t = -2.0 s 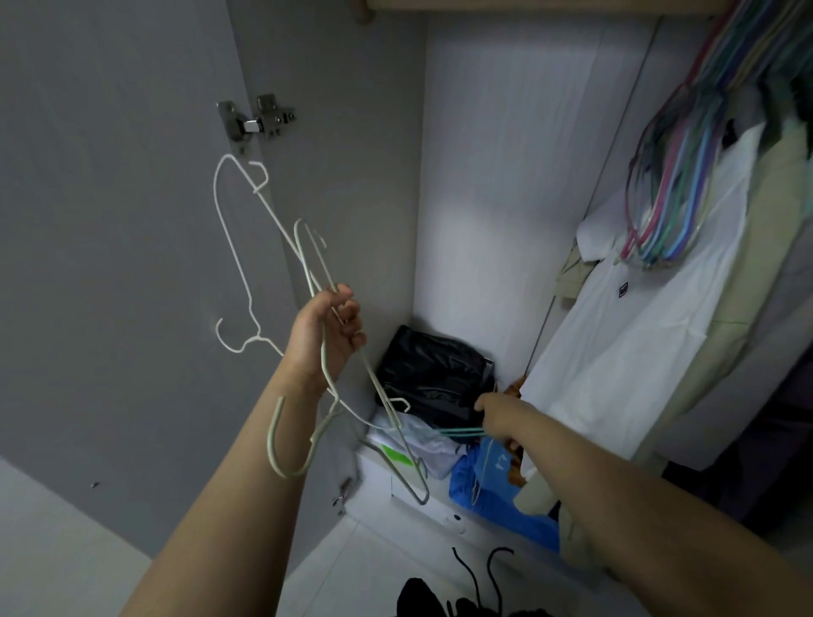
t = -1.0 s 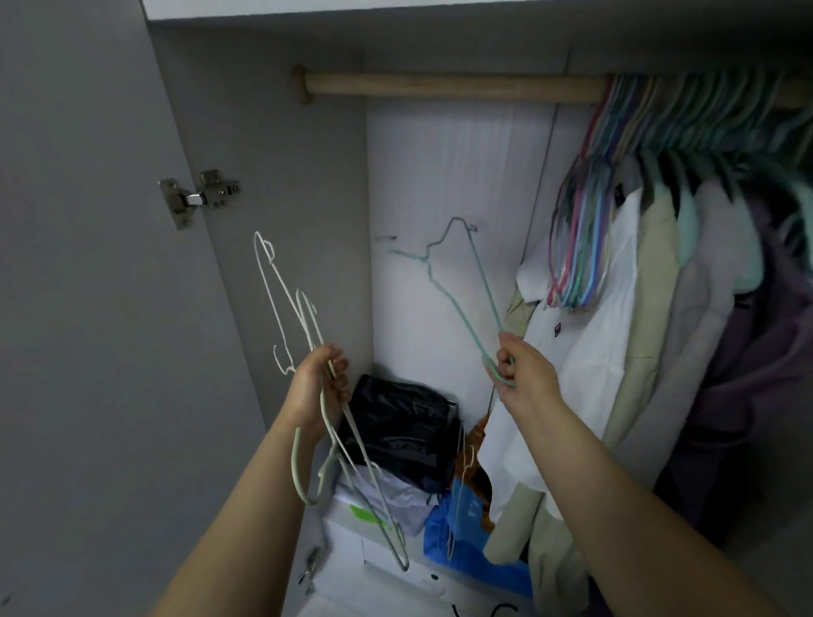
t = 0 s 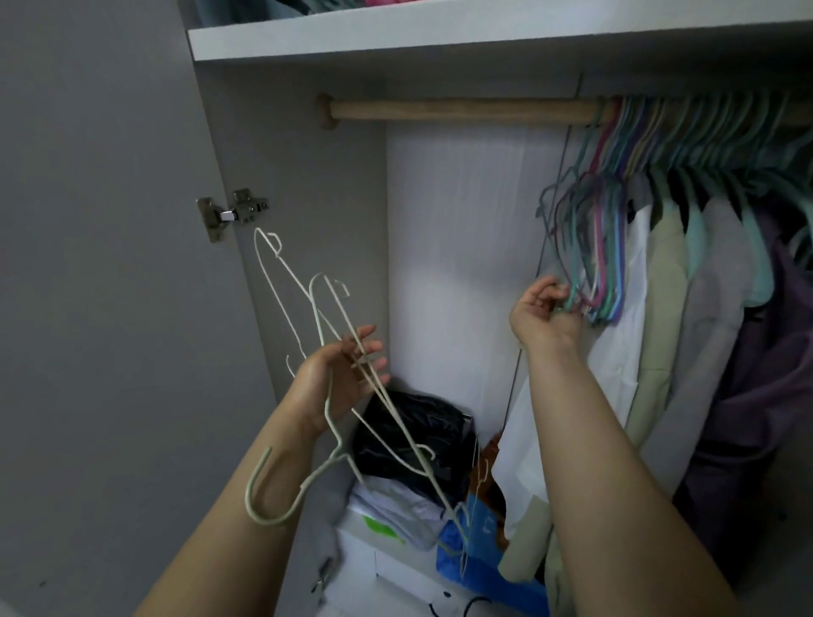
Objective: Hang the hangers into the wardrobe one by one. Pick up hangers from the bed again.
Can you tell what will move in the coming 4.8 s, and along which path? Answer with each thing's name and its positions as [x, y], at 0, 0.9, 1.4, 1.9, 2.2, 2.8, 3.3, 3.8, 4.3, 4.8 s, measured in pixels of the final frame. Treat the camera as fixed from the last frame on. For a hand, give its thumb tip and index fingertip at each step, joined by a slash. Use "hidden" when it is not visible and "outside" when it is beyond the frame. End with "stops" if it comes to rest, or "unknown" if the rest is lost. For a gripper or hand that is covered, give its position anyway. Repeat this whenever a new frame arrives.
cream wire hanger: [375, 413] [424, 356] [475, 237] [549, 206] [549, 238] hidden hidden hidden hidden hidden
white wire hanger: [318, 337] [325, 385] [373, 355] [355, 336] [363, 340] [405, 258] [518, 200] [557, 247] hidden hidden
left hand: [359, 346]/[378, 331] [317, 338]/[356, 349] [343, 332]/[363, 335] [319, 314]/[338, 316] [314, 320]/[327, 320] [359, 326]/[365, 317] [359, 341]/[375, 340] [330, 409]/[346, 407] outside unknown
right hand: [561, 285]/[564, 286] [462, 418]/[454, 428] [492, 257]/[478, 281] [530, 227]/[517, 244] [509, 309]/[475, 340] [475, 298]/[450, 312] [524, 233]/[506, 236] [501, 325]/[528, 319] [202, 605]/outside unknown

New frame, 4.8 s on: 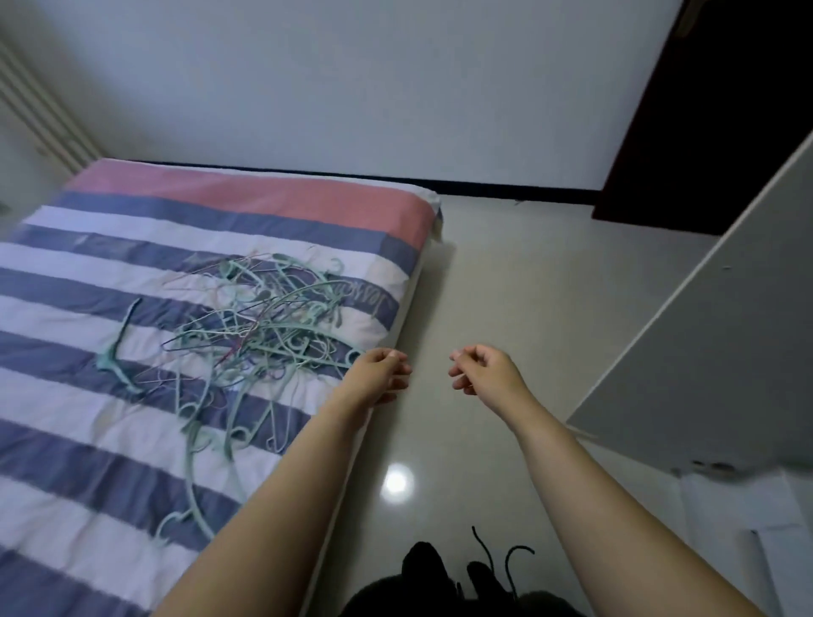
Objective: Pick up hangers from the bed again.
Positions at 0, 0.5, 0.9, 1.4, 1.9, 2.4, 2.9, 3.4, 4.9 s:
tangled bunch of assorted hangers: [273, 331] [273, 331] [273, 331] [291, 345] [301, 362] [292, 368] [255, 354] [219, 339] [163, 332]
blue wire hanger: hidden hidden [213, 334] [213, 334] [213, 334] [221, 322] [213, 309] [191, 286] hidden
mint green plastic hanger: hidden hidden hidden [237, 272] [237, 272] [230, 276] [194, 259] [156, 238] [123, 248]
left hand: [396, 355]/[408, 360] [241, 385]/[252, 386] [200, 343]/[210, 340] [257, 307]/[245, 328] [248, 314]/[252, 353] [237, 307]/[251, 334] [197, 327]/[201, 329] [136, 305]/[148, 323] [85, 297]/[103, 296]
right hand: [457, 354]/[455, 363] [310, 350]/[309, 357] [285, 312]/[283, 316] [277, 305]/[296, 308] [291, 320]/[323, 324] [281, 314]/[309, 330] [245, 296]/[244, 302] [200, 267]/[212, 296] [101, 290]/[108, 289]

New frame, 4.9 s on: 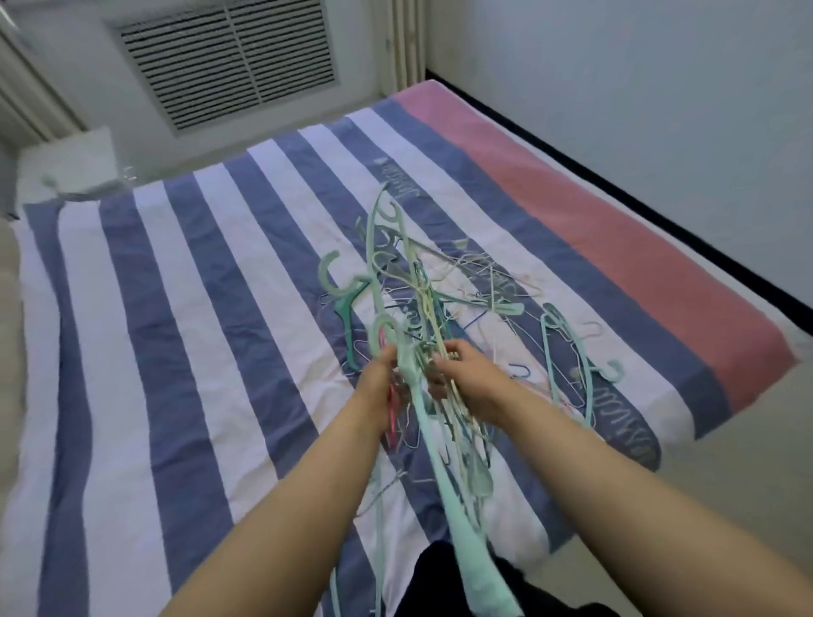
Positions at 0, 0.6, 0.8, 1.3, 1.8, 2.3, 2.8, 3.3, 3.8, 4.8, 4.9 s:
tangled bunch of assorted hangers: [419, 363] [399, 358] [393, 356] [383, 347] [375, 332] [358, 350] [367, 342] [338, 366] [333, 375] [505, 391] [577, 446]
mint green plastic hanger: hidden hidden hidden hidden [424, 379] [404, 421] [442, 405] [454, 411] [545, 409] [707, 405] [746, 437]
blue wire hanger: hidden [432, 312] [438, 312] [452, 312] [451, 302] [447, 308] hidden hidden hidden [524, 375] [546, 388]
mint green plastic hanger: [457, 282] [406, 254] [415, 254] [418, 226] [484, 191] [450, 207] [495, 178] [421, 239] [398, 261] [624, 189] [693, 197]
left hand: [404, 346]/[423, 360] [401, 347]/[418, 359] [394, 340]/[415, 344] [394, 339]/[396, 323] [379, 327]/[399, 311] [360, 347]/[381, 329] [371, 343]/[389, 322] [337, 351]/[341, 343] [338, 359]/[351, 360] [514, 390]/[524, 364] [575, 428]/[614, 426]
right hand: [427, 357]/[431, 353] [410, 375]/[391, 356] [384, 372]/[385, 355] [456, 342]/[444, 342] [403, 446]/[433, 380] [473, 410]/[463, 409] [419, 464]/[472, 434] [485, 463]/[484, 469] [541, 464]/[539, 472] [730, 460]/[727, 462] [782, 498]/[776, 501]

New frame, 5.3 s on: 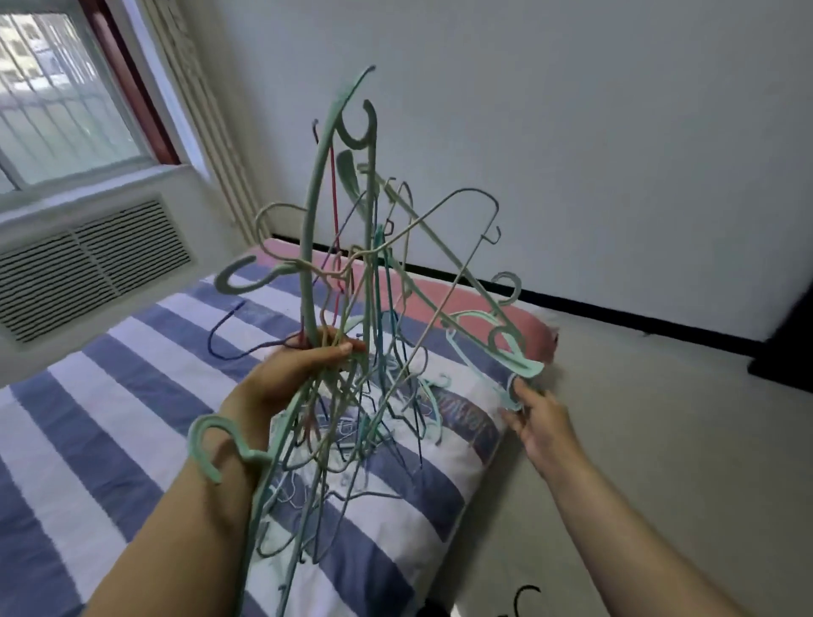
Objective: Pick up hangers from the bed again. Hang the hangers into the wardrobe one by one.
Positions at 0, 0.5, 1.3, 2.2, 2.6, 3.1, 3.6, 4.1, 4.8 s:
tangled bunch of assorted hangers: [349, 350] [477, 374] outside hidden hidden hidden hidden hidden hidden
mint green plastic hanger: [493, 350] [668, 438] hidden hidden hidden hidden hidden hidden hidden
blue wire hanger: [406, 388] [538, 409] outside hidden hidden hidden hidden hidden hidden
mint green plastic hanger: [438, 274] [615, 330] outside hidden hidden hidden hidden hidden hidden
left hand: [349, 351]/[359, 348] [476, 384]/[479, 376] outside unknown
right hand: [510, 382]/[507, 374] [683, 486]/[687, 483] outside unknown

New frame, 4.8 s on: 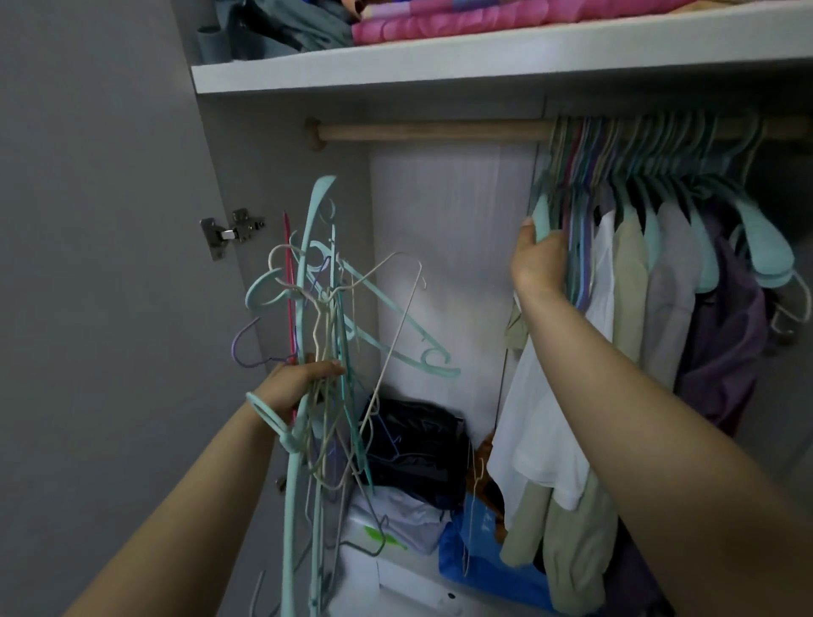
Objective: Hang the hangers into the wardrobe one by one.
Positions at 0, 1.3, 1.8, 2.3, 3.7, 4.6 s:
tangled bunch of assorted hangers: [324, 375] [244, 461] [259, 453] [289, 428] [302, 424] [281, 469]
mint green plastic hanger: [544, 210] [525, 240] stops
blue wire hanger: [379, 426] [371, 479] [396, 589] [452, 377] [500, 253] [500, 253]
mint green plastic hanger: [387, 318] [381, 381] [369, 374] [374, 359] [400, 361] [475, 299]
left hand: [341, 367]/[342, 365] [249, 453]/[259, 457] [260, 458]/[271, 454] [291, 427]/[302, 424] [311, 427]/[322, 420] [285, 473]/[293, 474]
right hand: [531, 219]/[540, 234] [368, 420]/[362, 425] [415, 531]/[429, 531] [486, 427]/[479, 436] [422, 398]/[433, 400] [474, 348]/[489, 372]

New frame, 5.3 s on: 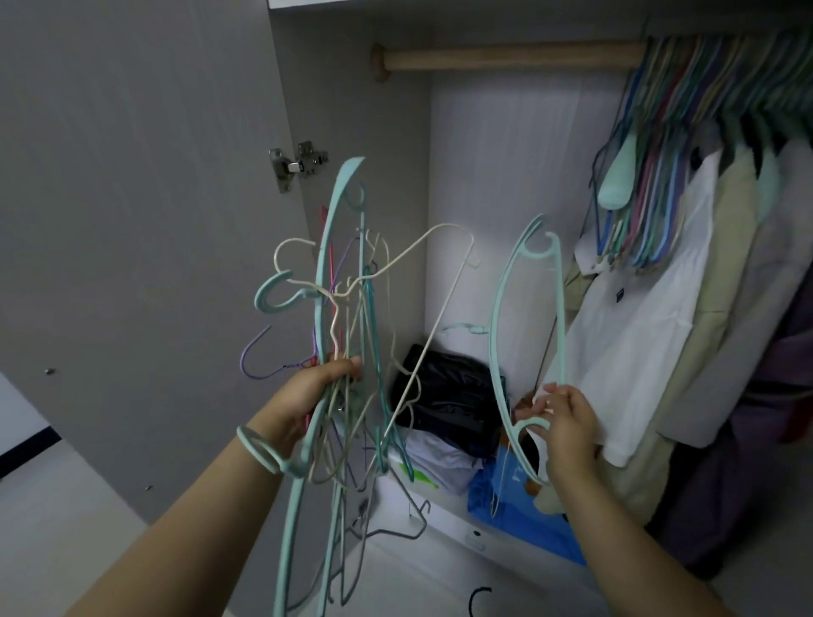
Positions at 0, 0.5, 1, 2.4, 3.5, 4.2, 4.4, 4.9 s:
tangled bunch of assorted hangers: [346, 382] [373, 373] [382, 372] [352, 372] [381, 308] [388, 326] [388, 332] [375, 352]
mint green plastic hanger: [523, 343] [554, 330] [489, 367] [557, 403] [592, 121] [622, 159] stops
left hand: [358, 364]/[363, 371] [381, 333]/[388, 361] [395, 335]/[408, 356] [366, 345]/[372, 364] [396, 284]/[394, 299] [398, 298]/[407, 312] [397, 300]/[406, 326] [380, 325]/[390, 342]
right hand: [552, 394]/[540, 391] [580, 414]/[555, 425] [531, 419]/[512, 434] [531, 266]/[541, 281] [581, 117]/[588, 105] [430, 311]/[488, 280] [395, 351]/[469, 301] [464, 349]/[460, 339]

